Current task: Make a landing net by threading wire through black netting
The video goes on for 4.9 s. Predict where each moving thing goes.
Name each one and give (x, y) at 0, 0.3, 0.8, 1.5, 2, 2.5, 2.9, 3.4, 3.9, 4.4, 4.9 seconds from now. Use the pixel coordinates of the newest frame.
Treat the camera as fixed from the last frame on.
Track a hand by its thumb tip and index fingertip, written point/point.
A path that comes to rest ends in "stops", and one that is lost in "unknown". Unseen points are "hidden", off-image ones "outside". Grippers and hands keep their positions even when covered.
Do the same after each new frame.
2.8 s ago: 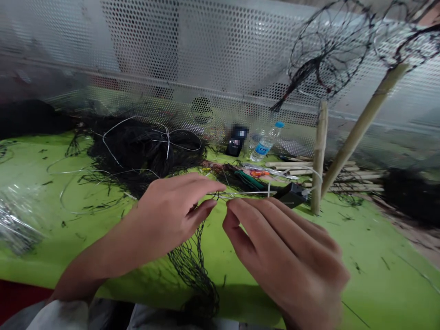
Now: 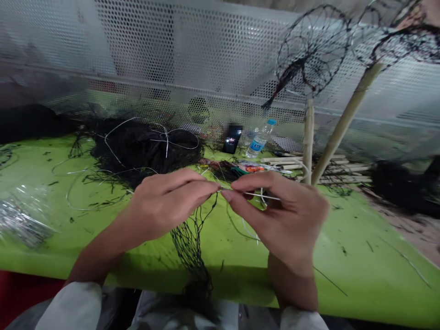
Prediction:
piece of black netting: (191, 249) (189, 250) (188, 250) (184, 250) (185, 245) (184, 248) (173, 253) (176, 253) (183, 247) (195, 241) (202, 241)
thin silver wire: (242, 192) (237, 189) (236, 188) (233, 187) (238, 189) (232, 187) (227, 191) (229, 191) (217, 173) (217, 170) (217, 173)
left hand: (207, 189)/(217, 187) (207, 183)/(214, 184) (206, 182)/(216, 178) (204, 183)/(211, 180) (204, 187)/(211, 183) (204, 183)/(207, 185) (199, 182)/(203, 185) (202, 185)/(204, 187) (201, 175)/(201, 175) (202, 179)/(204, 174) (203, 181)/(204, 179)
right hand: (226, 186)/(230, 191) (219, 185)/(219, 193) (220, 182)/(215, 188) (216, 183)/(213, 187) (218, 178)/(229, 178) (216, 179)/(218, 180) (216, 185)/(210, 177) (212, 187)/(204, 183) (204, 190)/(197, 168) (213, 178)/(204, 169) (215, 178)/(203, 179)

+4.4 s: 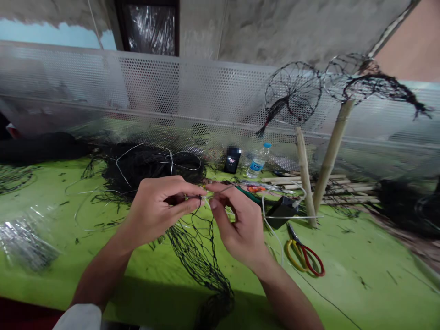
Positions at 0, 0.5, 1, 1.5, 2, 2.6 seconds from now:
thin silver wire: (217, 192) (217, 196) (217, 201) (212, 198) (210, 202) (210, 221)
left hand: (204, 200)/(205, 196) (205, 202)/(206, 200) (204, 204)/(206, 205) (204, 205)/(204, 202) (206, 214)/(207, 208) (209, 230)/(204, 222)
right hand: (214, 200)/(206, 192) (215, 200)/(205, 201) (210, 205)/(203, 212) (219, 201)/(219, 201) (219, 211)/(220, 219) (208, 220)/(207, 203)

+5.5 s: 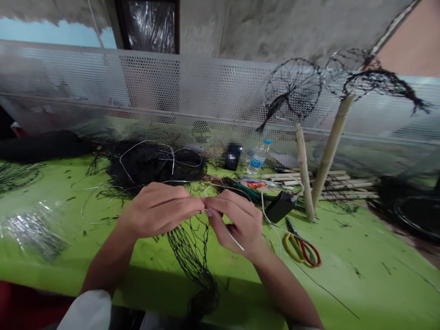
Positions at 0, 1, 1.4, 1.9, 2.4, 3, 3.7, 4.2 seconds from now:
thin silver wire: (225, 229) (221, 214) (210, 210) (212, 205) (210, 210) (212, 204) (212, 206) (212, 211)
right hand: (209, 205)/(200, 205) (209, 200)/(201, 202) (206, 206)/(207, 215) (203, 202)/(204, 191) (200, 217)/(201, 205) (201, 210)/(200, 202) (201, 207)/(200, 205) (201, 215)/(201, 211)

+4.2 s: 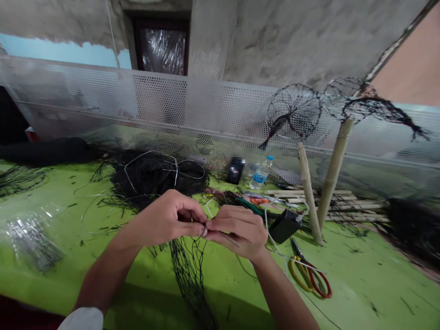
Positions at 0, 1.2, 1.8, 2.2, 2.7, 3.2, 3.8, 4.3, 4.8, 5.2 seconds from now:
piece of black netting: (190, 275) (186, 277) (185, 279) (195, 275) (197, 272) (195, 265) (200, 262) (200, 266) (200, 262) (203, 260)
thin silver wire: (214, 229) (221, 212) (218, 219) (223, 221) (226, 216) (227, 217) (218, 213) (219, 219) (221, 213) (224, 200)
left hand: (208, 233)/(205, 233) (203, 215)/(206, 219) (202, 222)/(203, 226) (204, 222)/(206, 225) (204, 214)/(203, 218) (198, 210)/(204, 211) (203, 210)/(203, 218) (207, 221)/(206, 225) (207, 211)/(209, 213) (208, 204)/(211, 204)
right hand: (204, 232)/(204, 228) (210, 213)/(215, 210) (204, 224)/(204, 218) (211, 217)/(206, 218) (213, 213)/(208, 217) (209, 214)/(213, 221) (213, 211)/(208, 208) (208, 220)/(209, 219) (215, 210)/(215, 215) (216, 197)/(219, 207)

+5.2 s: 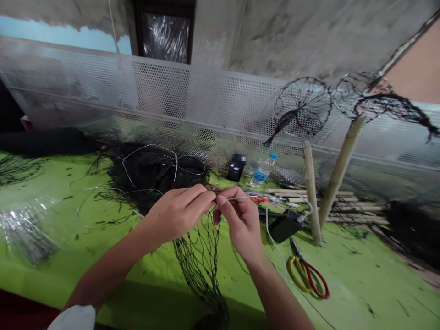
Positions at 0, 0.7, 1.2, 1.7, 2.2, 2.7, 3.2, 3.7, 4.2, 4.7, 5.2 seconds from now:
piece of black netting: (202, 262) (201, 269) (198, 261) (206, 262) (207, 262) (209, 265) (212, 263) (213, 261) (212, 262) (213, 260) (208, 254)
thin silver wire: (227, 199) (235, 204) (236, 204) (238, 203) (237, 204) (236, 201) (229, 203) (228, 203) (230, 203) (220, 213) (225, 213)
left hand: (209, 202)/(212, 202) (209, 208)/(214, 200) (210, 200)/(216, 202) (214, 202)/(220, 203) (216, 203)/(220, 201) (217, 205)/(220, 200) (215, 208)/(214, 202) (212, 206)/(213, 209) (208, 200)/(216, 199) (212, 200)/(211, 209) (213, 201)/(207, 213)
right hand: (218, 196)/(221, 206) (224, 201)/(223, 209) (227, 200)/(227, 210) (231, 197)/(230, 209) (229, 198)/(229, 207) (229, 196)/(229, 207) (225, 199)/(227, 212) (223, 200)/(225, 207) (224, 199)/(228, 208) (223, 202)/(225, 212) (218, 209)/(215, 211)

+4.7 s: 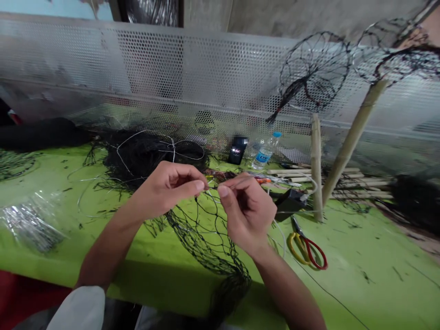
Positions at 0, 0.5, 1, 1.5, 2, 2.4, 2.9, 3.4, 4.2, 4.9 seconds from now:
piece of black netting: (210, 244) (205, 238) (205, 237) (202, 238) (203, 245) (204, 254) (200, 249) (203, 247) (203, 256) (204, 258)
thin silver wire: (217, 196) (222, 196) (222, 192) (220, 186) (220, 187) (223, 186) (219, 186) (217, 186) (217, 198) (213, 204)
left hand: (208, 183)/(207, 192) (209, 184)/(204, 196) (207, 180)/(206, 188) (208, 181)/(211, 183) (213, 187)/(209, 184) (215, 188)/(206, 186) (205, 185)/(207, 184) (207, 183)/(208, 184) (206, 200)/(211, 206) (210, 199)/(212, 200)
right hand: (220, 185)/(223, 195) (215, 192)/(211, 194) (215, 189)/(211, 192) (219, 181)/(218, 190) (221, 181)/(219, 189) (220, 184)/(218, 195) (219, 183)/(218, 195) (220, 183)/(217, 196) (225, 189)/(225, 201) (218, 192)/(222, 203)

